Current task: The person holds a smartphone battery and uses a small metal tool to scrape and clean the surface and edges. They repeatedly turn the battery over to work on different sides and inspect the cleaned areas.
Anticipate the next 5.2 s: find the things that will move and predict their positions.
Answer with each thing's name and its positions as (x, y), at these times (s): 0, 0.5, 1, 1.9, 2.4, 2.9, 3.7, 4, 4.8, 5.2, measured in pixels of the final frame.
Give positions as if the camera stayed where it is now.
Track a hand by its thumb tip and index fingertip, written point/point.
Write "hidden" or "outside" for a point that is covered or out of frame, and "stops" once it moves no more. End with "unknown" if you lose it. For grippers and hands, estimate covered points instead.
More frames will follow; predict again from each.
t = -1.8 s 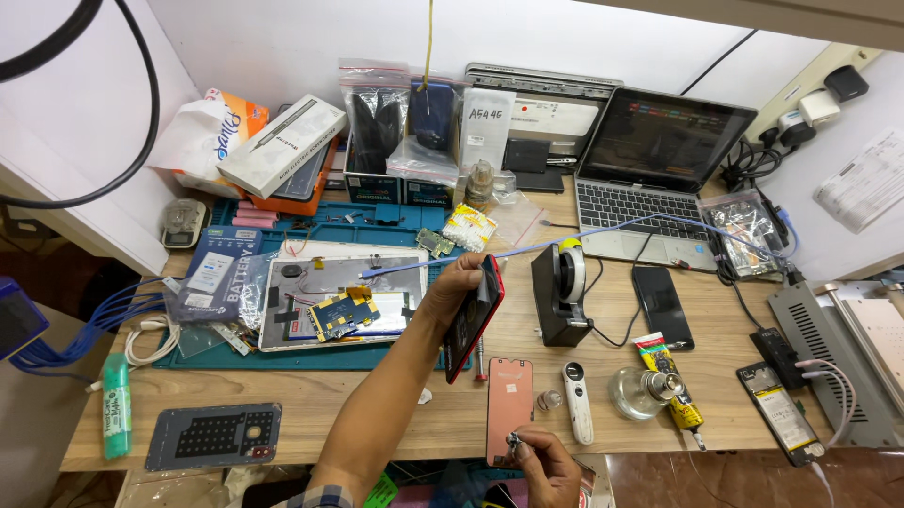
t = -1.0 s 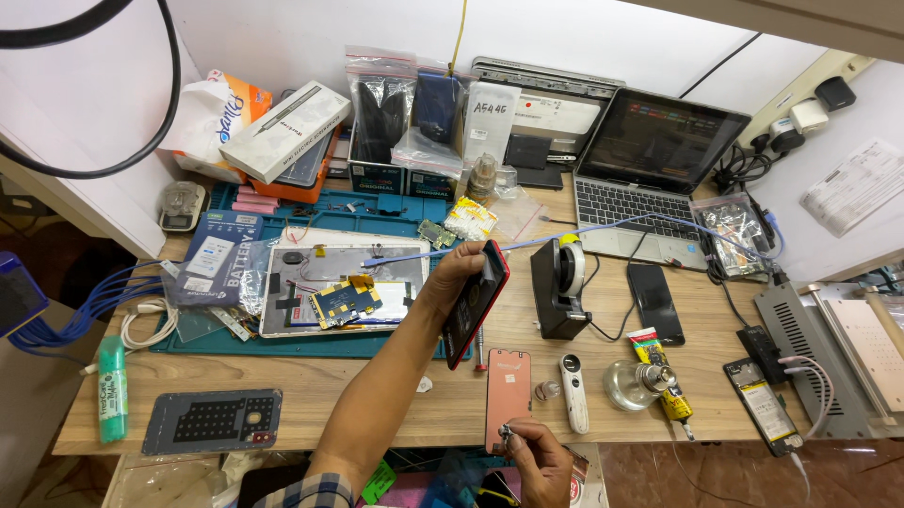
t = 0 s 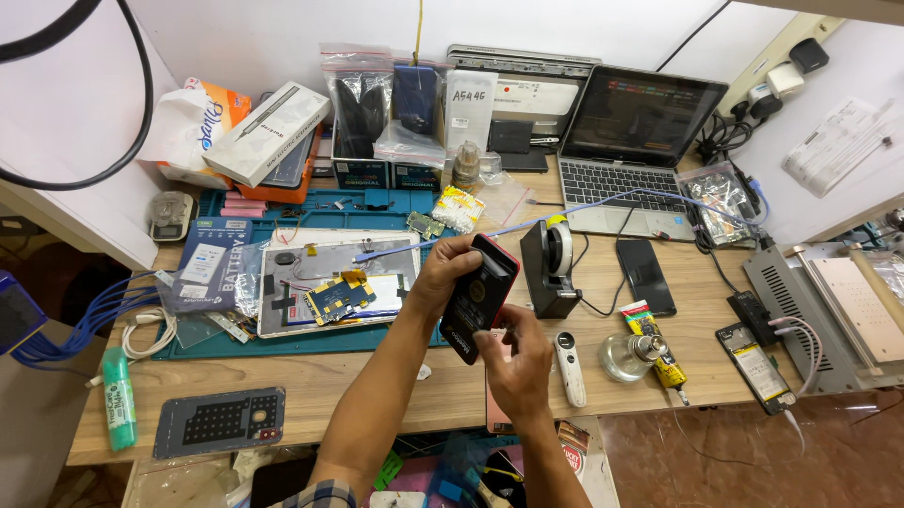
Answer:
red-edged smartphone with printed screen film: (477, 298) (478, 296) (476, 297) (419, 409) (433, 474) (441, 448) (435, 430) (442, 422) (483, 299) (477, 289)
small crumpled white cleaning wipe: hidden hidden hidden (500, 403) (562, 451) (672, 338) (656, 331) (679, 340) (549, 346) (521, 327)
left hand: (481, 257)/(495, 258) (476, 266)/(482, 266) (474, 270)/(478, 271) (419, 361)/(422, 355) (435, 429)/(438, 421) (447, 405)/(448, 397) (441, 390)/(444, 381) (450, 380)/(453, 372) (479, 288)/(479, 280) (474, 286)/(474, 276)
right hand: (482, 330)/(494, 313) (474, 304)/(487, 330) (472, 308)/(480, 332) (516, 409)/(511, 397) (565, 453)/(568, 430) (676, 342)/(674, 332) (660, 337)/(655, 336) (684, 344)/(681, 326) (557, 345)/(546, 322) (520, 331)/(511, 315)

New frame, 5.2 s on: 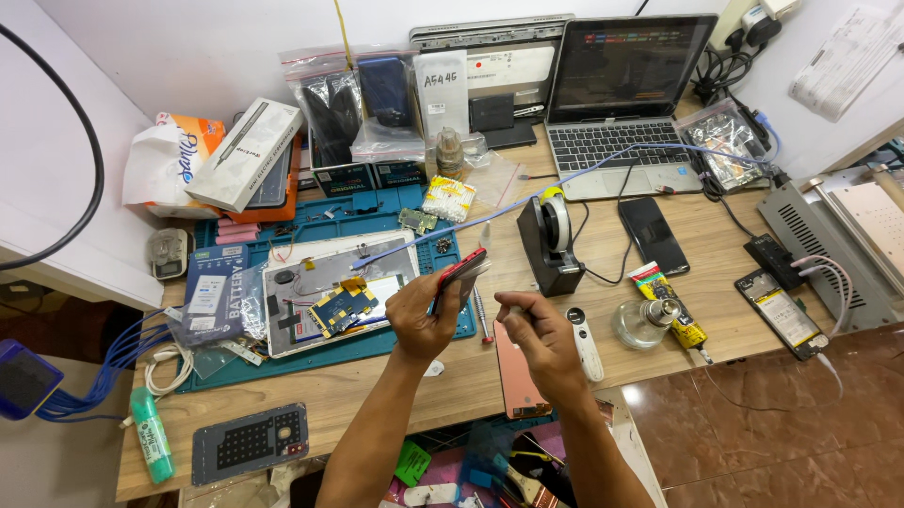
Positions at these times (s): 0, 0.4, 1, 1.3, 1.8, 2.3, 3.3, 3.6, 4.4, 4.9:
red-edged smartphone with printed screen film: (460, 282) (454, 282) (455, 285) (445, 314) (457, 340) (454, 345) (457, 350) (461, 347) (473, 356) (459, 382)
small crumpled white cleaning wipe: (514, 313) (509, 312) (499, 311) (502, 315) (480, 325) (468, 322) (453, 351) (447, 362) (446, 381) (507, 339)
left hand: (457, 280)/(455, 270) (449, 280)/(447, 269) (452, 285)/(450, 274) (448, 317)/(444, 306) (458, 345)/(454, 334) (460, 349)/(456, 337) (458, 358)/(458, 352) (458, 360)/(461, 359) (464, 378)/(463, 367) (459, 386)/(454, 372)
right hand: (513, 317)/(502, 303) (494, 313)/(484, 297) (493, 310)/(495, 294) (496, 320)/(497, 301) (484, 330)/(482, 318) (471, 333)/(465, 324) (460, 362)/(447, 362) (459, 373)/(443, 372) (469, 381)/(454, 378) (511, 345)/(498, 339)

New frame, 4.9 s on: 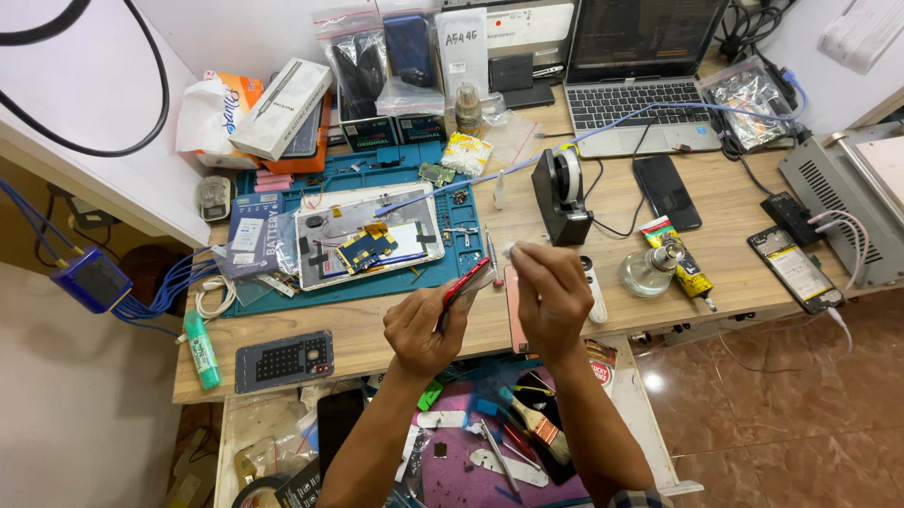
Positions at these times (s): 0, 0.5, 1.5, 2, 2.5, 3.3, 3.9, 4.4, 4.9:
red-edged smartphone with printed screen film: (466, 286) (460, 296) (458, 351) (458, 357) (455, 357) (446, 352) (437, 345) (434, 338) (433, 332)
small crumpled white cleaning wipe: (510, 250) (472, 270) (458, 287) (450, 290) (477, 281) (468, 291) (475, 283) (467, 304) (459, 296)
left hand: (466, 290)/(462, 278) (463, 292)/(462, 278) (460, 299)/(468, 302) (466, 304)/(470, 319) (467, 314)/(472, 326) (454, 303)/(459, 302) (439, 297)/(445, 298) (435, 292)/(441, 295) (434, 288)/(440, 293)
right hand: (514, 256)/(502, 250) (491, 272)/(480, 267) (477, 285)/(461, 290) (470, 287)/(454, 294) (486, 277)/(475, 288) (488, 284)/(473, 296) (490, 288)/(474, 292) (487, 297)/(471, 302) (474, 295)/(460, 299)

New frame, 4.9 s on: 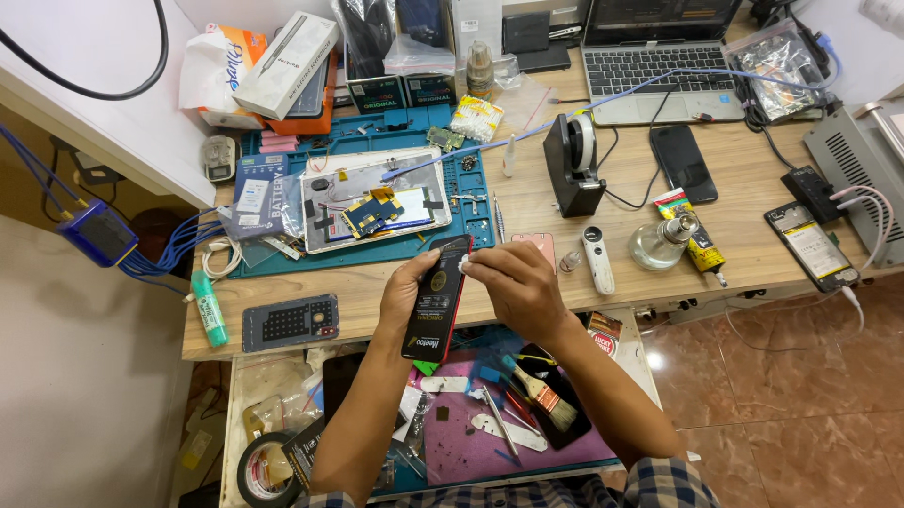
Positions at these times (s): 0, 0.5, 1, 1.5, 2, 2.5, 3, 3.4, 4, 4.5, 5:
red-edged smartphone with printed screen film: (438, 301) (435, 299) (451, 303) (457, 308) (462, 306) (434, 261) (430, 237) (434, 241) (466, 301) stops
small crumpled white cleaning wipe: (465, 262) (509, 251) hidden hidden hidden (494, 295) (492, 294) (489, 294) hidden hidden hidden
left hand: (440, 257)/(446, 262) (435, 254)/(444, 260) (436, 257)/(441, 262) (445, 263)/(452, 265) (445, 261)/(451, 265) (409, 226)/(412, 228) (405, 206)/(408, 209) (410, 212)/(414, 213) (459, 258)/(465, 256) stops
right hand: (481, 262)/(466, 266) (518, 248)/(498, 249) (464, 264)/(469, 272) (468, 258)/(475, 274) (471, 257)/(475, 273) (492, 266)/(475, 278) (493, 265)/(473, 275) (493, 264)/(474, 275) (480, 255)/(483, 272) (471, 257)/(474, 271) (471, 259)/(474, 268)

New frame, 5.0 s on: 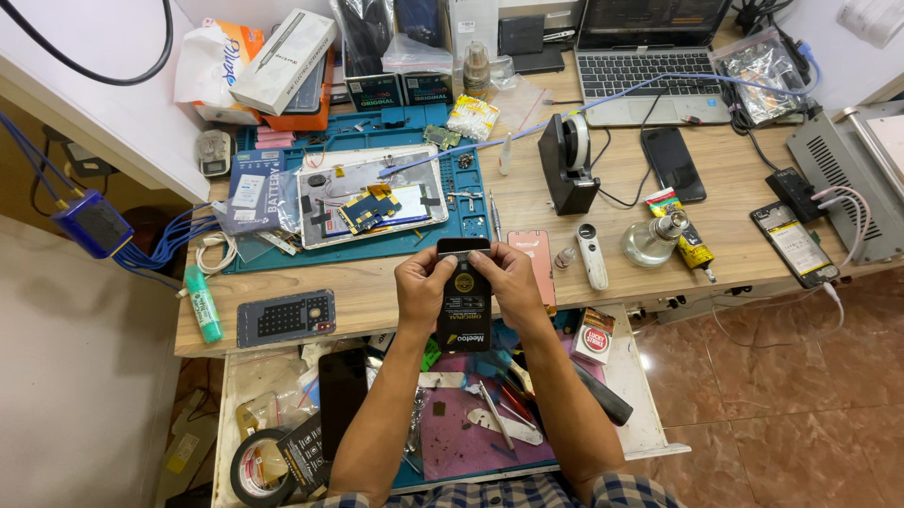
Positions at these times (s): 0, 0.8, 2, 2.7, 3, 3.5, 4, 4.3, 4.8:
red-edged smartphone with printed screen film: (463, 295) (458, 289) (462, 288) (494, 258) (502, 246) (498, 241) (488, 241) (477, 244) (478, 233)
left hand: (456, 257)/(461, 253) (457, 260)/(452, 245) (461, 260)/(451, 239) (491, 233)/(490, 221) (497, 226)/(499, 213) (492, 218)/(498, 204) (492, 215)/(486, 195) (477, 217)/(472, 196) (479, 224)/(476, 199)
right hand: (469, 252)/(471, 262) (457, 263)/(463, 253) (469, 257)/(466, 261) (499, 254)/(501, 267) (508, 238)/(509, 250) (507, 246)/(508, 257) (497, 237)/(486, 243) (483, 236)/(468, 237) (490, 252)/(475, 252)

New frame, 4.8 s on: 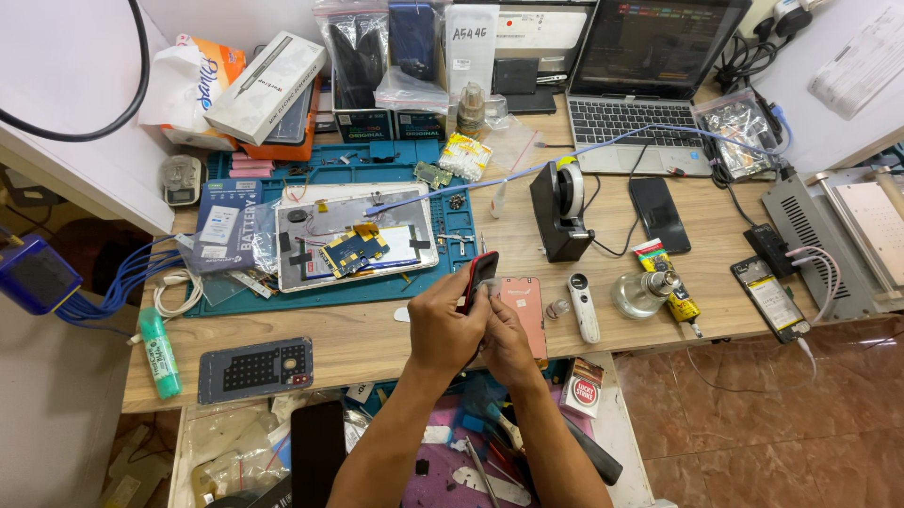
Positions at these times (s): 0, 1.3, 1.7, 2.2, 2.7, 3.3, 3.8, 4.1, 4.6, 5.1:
red-edged smartphone with printed screen film: (477, 289) (452, 300) (457, 301) (462, 308) (458, 313) (452, 342) (440, 347) (434, 343) stops
small crumpled white cleaning wipe: hidden (454, 275) (468, 269) (474, 265) (474, 277) (499, 276) (511, 293) (487, 281) (471, 284) (462, 302)
left hand: (482, 287)/(481, 261) (460, 298)/(458, 301) (467, 303)/(469, 294) (471, 304)/(472, 282) (465, 307)/(462, 281) (456, 315)/(447, 290) (439, 311)/(443, 291) (432, 310)/(438, 292) (434, 309)/(439, 298) (427, 308)/(432, 297)
right hand: (485, 305)/(469, 304) (460, 270)/(453, 271) (474, 260)/(471, 261) (482, 263)/(481, 261) (480, 276)/(475, 275) (505, 270)/(503, 270) (500, 296)/(509, 281) (491, 291)/(491, 274) (477, 289)/(469, 288) (471, 296)/(463, 296)

